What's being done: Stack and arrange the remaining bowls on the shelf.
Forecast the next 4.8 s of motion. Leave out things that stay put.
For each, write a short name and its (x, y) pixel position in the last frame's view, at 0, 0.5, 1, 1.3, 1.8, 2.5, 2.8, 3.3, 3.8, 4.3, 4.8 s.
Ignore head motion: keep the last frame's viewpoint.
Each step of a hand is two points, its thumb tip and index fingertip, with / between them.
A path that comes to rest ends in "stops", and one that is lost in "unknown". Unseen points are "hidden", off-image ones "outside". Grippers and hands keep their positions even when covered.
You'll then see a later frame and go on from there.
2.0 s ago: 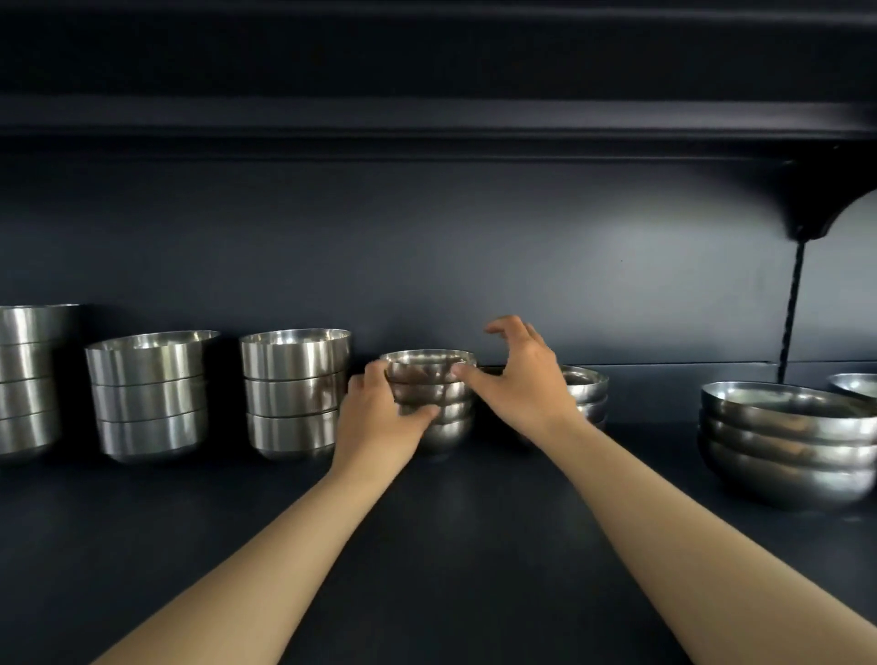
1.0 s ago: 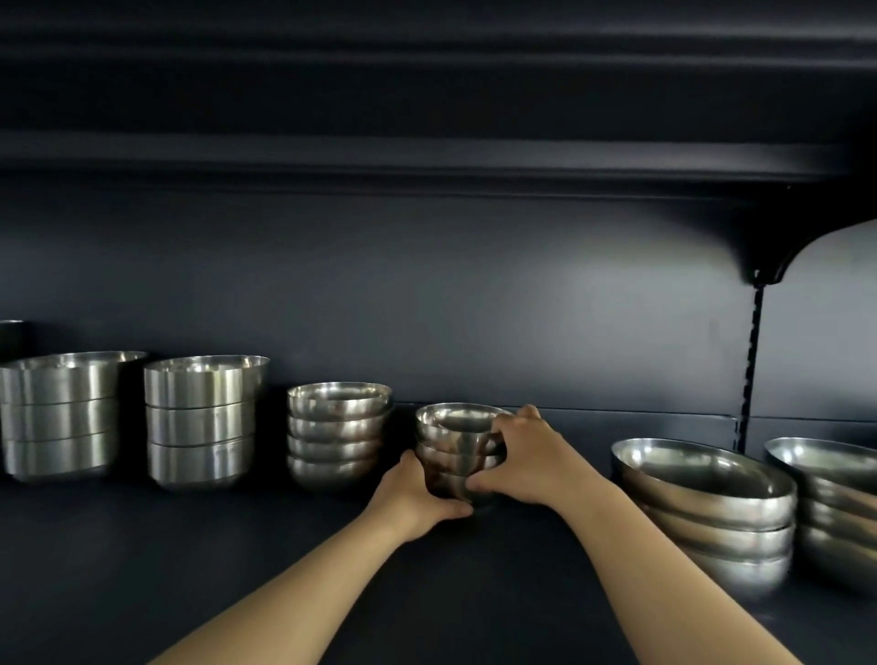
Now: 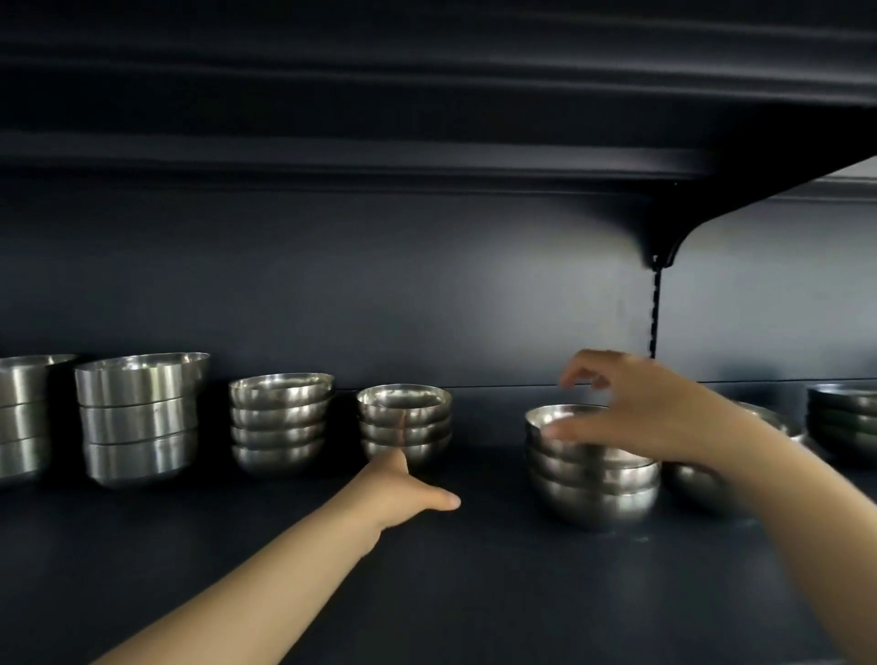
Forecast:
stack of three steel bowls: (592, 466) (594, 463) (543, 418) (522, 422) (513, 423) (520, 421) stops
stack of three steel bowls: (726, 466) (726, 466) (726, 466) (726, 466) (726, 466) (726, 466) (726, 466) (694, 453) (631, 422) stops
left hand: (457, 491)/(410, 447) (602, 535)/(567, 473) (569, 478)/(521, 436) (547, 473)/(505, 439) (525, 467)/(492, 432) (539, 474)/(513, 471) (629, 504)/(545, 461) (767, 514)/(692, 466) (675, 467)/(621, 436) (643, 455)/(619, 434) (638, 457)/(616, 441)
right hand: (537, 428)/(551, 391) (621, 501)/(620, 454) (556, 442)/(561, 408) (529, 439)/(542, 412) (525, 440)/(534, 406) (562, 405)/(568, 366) (770, 429)/(753, 379) (797, 481)/(771, 433) (685, 439)/(673, 398) (672, 433)/(663, 388) (668, 431)/(654, 382)

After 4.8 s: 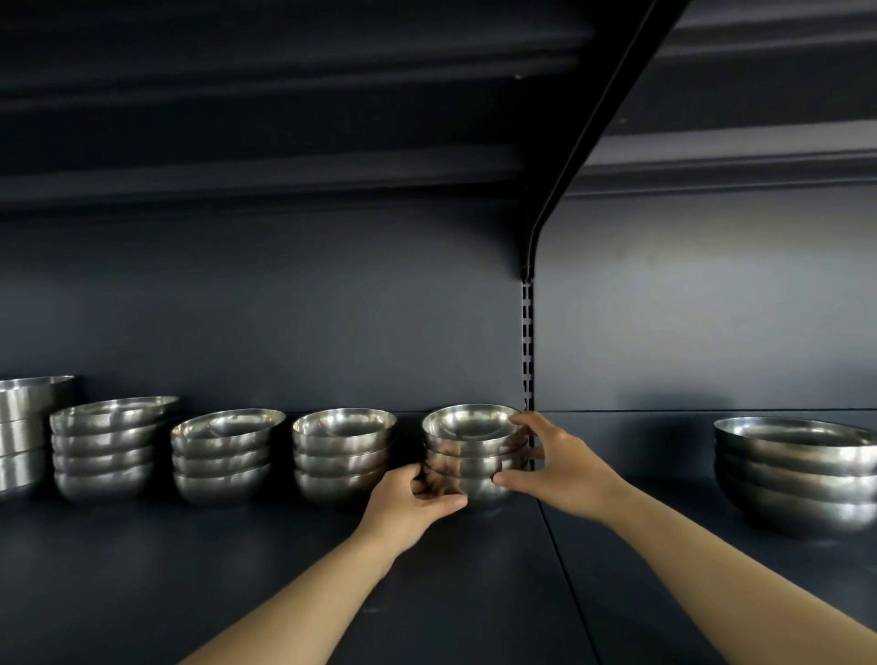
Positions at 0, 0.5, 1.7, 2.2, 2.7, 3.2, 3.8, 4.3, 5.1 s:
stack of three steel bowls: (798, 474) (798, 474) (757, 472) (764, 472) (665, 443) (623, 457) stops
left hand: (464, 503)/(452, 482) (503, 531)/(474, 484) (821, 505)/(776, 480) (825, 515)/(767, 471) (717, 484)/(688, 450) (665, 493)/(625, 457) (655, 513)/(587, 476) outside outside
right hand: (490, 474)/(500, 414) (707, 431)/(711, 396) (848, 468)/(850, 473) (863, 503)/(846, 463) (721, 467)/(713, 417) (656, 479)/(653, 429) (730, 478)/(720, 435) outside outside

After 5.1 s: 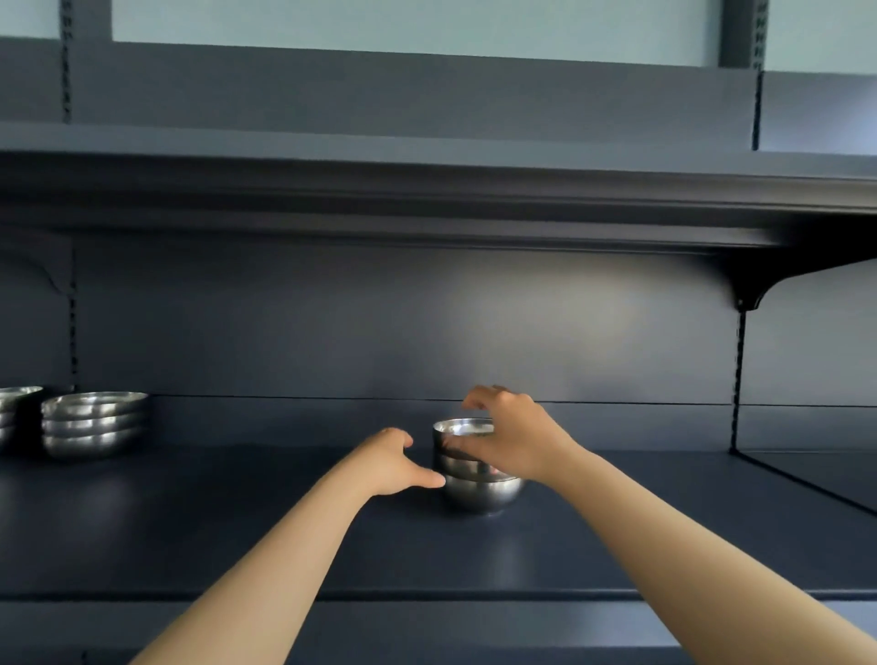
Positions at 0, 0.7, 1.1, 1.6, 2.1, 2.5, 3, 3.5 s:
stack of three steel bowls: (478, 463) (483, 460) (485, 459) (423, 448) (196, 433) (187, 423) (195, 425) (200, 424)
left hand: (443, 479)/(407, 436) (487, 470)/(467, 453) (494, 495)/(475, 457) (424, 488)/(413, 455) (176, 471)/(177, 436) (170, 455)/(168, 424) (180, 450)/(181, 422) (180, 452)/(181, 424)
right hand: (450, 434)/(462, 405) (493, 453)/(513, 446) (498, 473)/(508, 429) (425, 460)/(445, 417) (173, 447)/(227, 407) (159, 429)/(210, 399) (174, 432)/(215, 398) (170, 434)/(221, 395)

